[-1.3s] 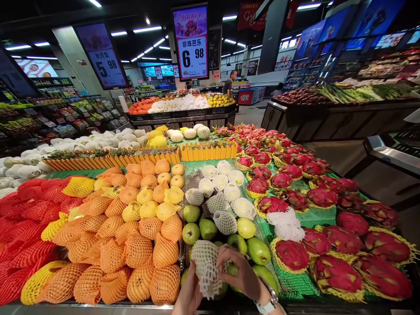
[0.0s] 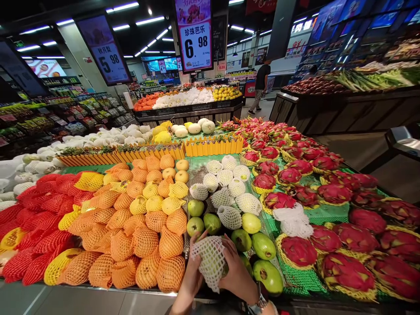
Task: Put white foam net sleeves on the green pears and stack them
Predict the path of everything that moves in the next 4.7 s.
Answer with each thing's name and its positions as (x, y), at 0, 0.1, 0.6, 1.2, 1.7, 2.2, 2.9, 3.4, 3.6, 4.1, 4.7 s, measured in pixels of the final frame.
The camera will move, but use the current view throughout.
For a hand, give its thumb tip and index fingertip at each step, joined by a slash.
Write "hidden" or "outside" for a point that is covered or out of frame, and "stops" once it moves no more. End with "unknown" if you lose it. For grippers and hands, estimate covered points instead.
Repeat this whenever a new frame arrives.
green pear: (211, 260) (212, 258) (211, 252) (217, 251) (213, 256) (213, 259) (220, 250) (194, 168) (197, 170) (199, 174) (197, 178)
white foam net sleeve: (210, 260) (210, 259) (208, 250) (217, 251) (213, 256) (212, 259) (220, 250) (194, 168) (197, 170) (199, 174) (197, 178)
white foam net sleeve: (297, 228) (297, 228) (297, 228) (297, 228) (297, 228) (297, 228) (297, 228) (297, 228) (297, 228) (297, 228) (271, 228)
left hand: (196, 252)/(201, 233) (196, 257)/(203, 235) (194, 244)/(201, 238) (210, 256)/(207, 239) (202, 241)/(208, 240) (205, 244)/(209, 244) (218, 246)/(214, 233) (199, 171)/(193, 159) (201, 175)/(200, 165) (202, 178)/(201, 167) (208, 224)/(212, 215)
right hand: (217, 275)/(211, 246) (217, 274)/(213, 245) (233, 270)/(234, 235) (228, 266)/(231, 227) (218, 255)/(218, 254) (220, 258)/(211, 261) (235, 239)/(226, 233) (300, 273)/(289, 265) (331, 301)/(318, 290) (289, 243)/(283, 236) (288, 242)/(279, 236)

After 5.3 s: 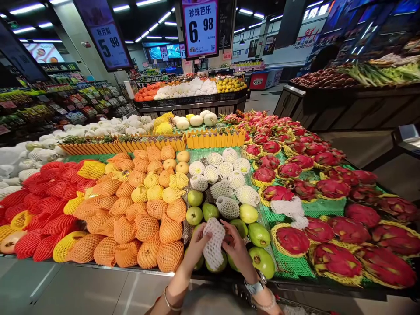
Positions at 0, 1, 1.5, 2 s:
white foam net sleeve: (214, 242) (224, 243) (214, 234) (215, 240)
left hand: (213, 232)/(213, 225) (207, 243)/(210, 247) (198, 229)/(202, 229) (207, 241)/(208, 249)
right hand: (220, 239)/(220, 222) (230, 235)/(223, 232) (240, 231)/(234, 229) (231, 234)/(229, 233)

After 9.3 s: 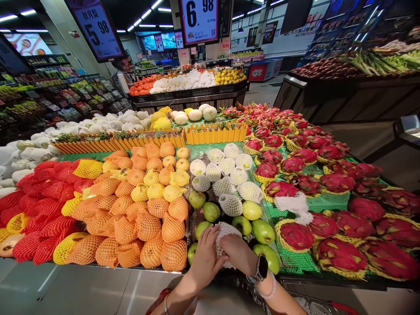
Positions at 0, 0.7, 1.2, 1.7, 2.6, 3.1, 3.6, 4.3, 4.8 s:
green pear: hidden (221, 249) (221, 250) (221, 247) (225, 246) (227, 245) (226, 246) (214, 242) (216, 240)
white foam net sleeve: (226, 238) (223, 244) (222, 246) (221, 244) (227, 246) (228, 243) (228, 246) (213, 241) (214, 239)
left hand: (227, 255)/(224, 231) (205, 254)/(216, 233) (205, 249)/(216, 231) (208, 243)/(211, 227) (206, 230)/(211, 224) (216, 235)/(217, 230) (228, 262)/(221, 224) (196, 229)/(203, 225) (198, 227)/(204, 225)

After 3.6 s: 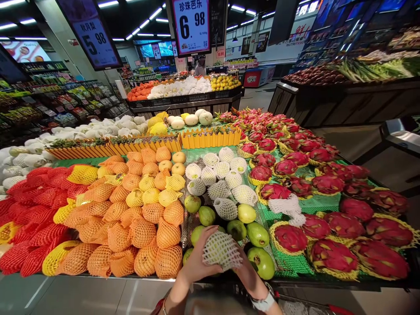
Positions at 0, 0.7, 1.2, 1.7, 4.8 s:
green pear: (220, 250) (208, 247) (209, 245) (218, 252) (226, 239)
white foam net sleeve: (222, 250) (207, 246) (208, 244) (217, 252) (226, 239)
left hand: (221, 267)/(214, 228) (190, 234)/(197, 230) (192, 232)/(198, 230) unknown
right hand: (237, 247)/(220, 234) (220, 258)/(212, 242) (222, 249)/(219, 248) (217, 251)/(214, 244) unknown

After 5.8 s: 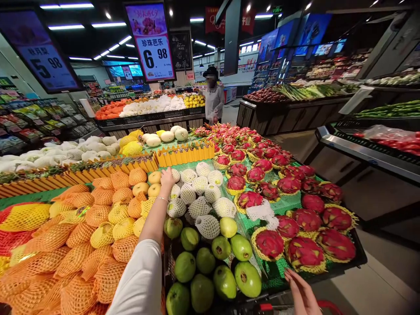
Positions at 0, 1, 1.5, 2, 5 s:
white foam net sleeve: (259, 212) (237, 211) (196, 245) (197, 262) (154, 284)
left hand: (178, 180)/(172, 171) (186, 266)/(192, 268) (201, 280)/(201, 262) (193, 275)/(197, 268) (145, 280)/(151, 269)
right hand: (287, 275)/(280, 268) (245, 242)/(241, 228) (206, 266)/(202, 267) (196, 282)/(189, 284) (180, 250)/(171, 234)

